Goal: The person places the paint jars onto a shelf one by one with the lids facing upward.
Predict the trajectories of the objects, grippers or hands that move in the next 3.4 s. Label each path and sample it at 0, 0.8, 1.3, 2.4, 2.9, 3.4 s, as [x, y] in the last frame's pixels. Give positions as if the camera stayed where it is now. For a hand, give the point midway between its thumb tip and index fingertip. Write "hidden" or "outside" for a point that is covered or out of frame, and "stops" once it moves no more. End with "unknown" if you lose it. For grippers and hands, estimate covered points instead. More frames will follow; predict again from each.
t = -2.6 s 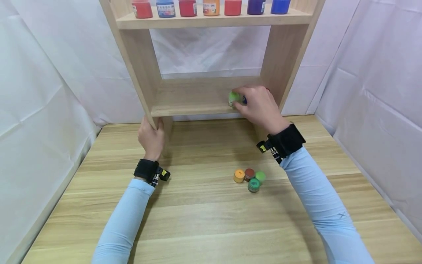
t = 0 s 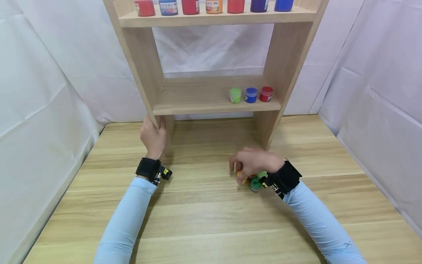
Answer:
orange paint jar: [240, 175] [238, 171] [240, 168] [237, 158] [234, 146] [236, 122]
right hand: [235, 178] [237, 174] [237, 171] [235, 158] [232, 145] [234, 125]

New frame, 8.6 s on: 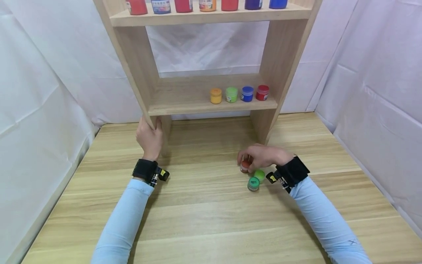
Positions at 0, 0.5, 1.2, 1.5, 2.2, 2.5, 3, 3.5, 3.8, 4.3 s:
reddish-brown paint jar: [245, 166] [242, 164] [236, 153] [235, 146] [210, 107] [204, 102] [200, 100] [198, 97] stops
right hand: [245, 170] [244, 166] [236, 153] [234, 146] [209, 107] [201, 102] [199, 101] [199, 96] stops

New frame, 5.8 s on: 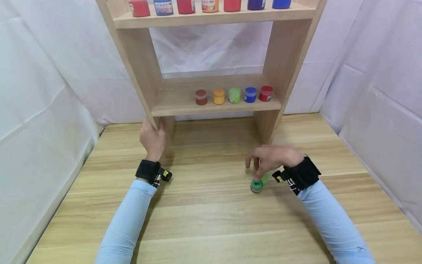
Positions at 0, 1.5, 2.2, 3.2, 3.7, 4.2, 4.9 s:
lime green paint jar: [264, 177] [254, 165] [253, 163] [250, 162] [247, 159] [240, 153] [210, 121]
right hand: [252, 176] [253, 166] [252, 166] [248, 163] [246, 161] [239, 154] [208, 121]

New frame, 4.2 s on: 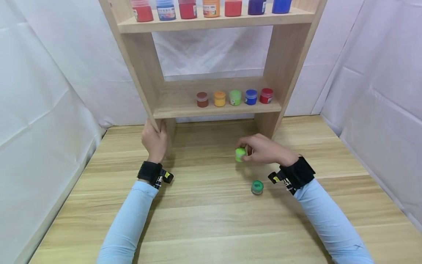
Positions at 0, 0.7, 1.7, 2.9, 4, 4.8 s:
lime green paint jar: [241, 155] [212, 123] [187, 105] [185, 101] stops
right hand: [239, 155] [209, 123] [184, 104] [183, 96] [240, 165] [257, 188]

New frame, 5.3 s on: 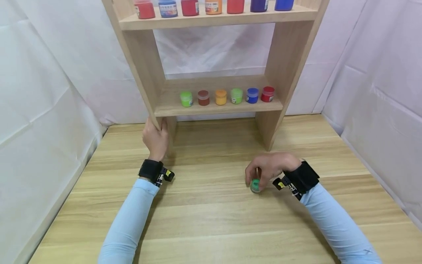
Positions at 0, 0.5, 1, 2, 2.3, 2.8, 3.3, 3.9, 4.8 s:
dark green paint jar: [256, 186] [246, 171] [243, 167] [240, 165] [235, 161] [208, 136] [175, 107] [168, 101] [168, 101]
right hand: [255, 188] [245, 174] [242, 170] [239, 166] [233, 162] [206, 137] [170, 107] [168, 99] [169, 92]

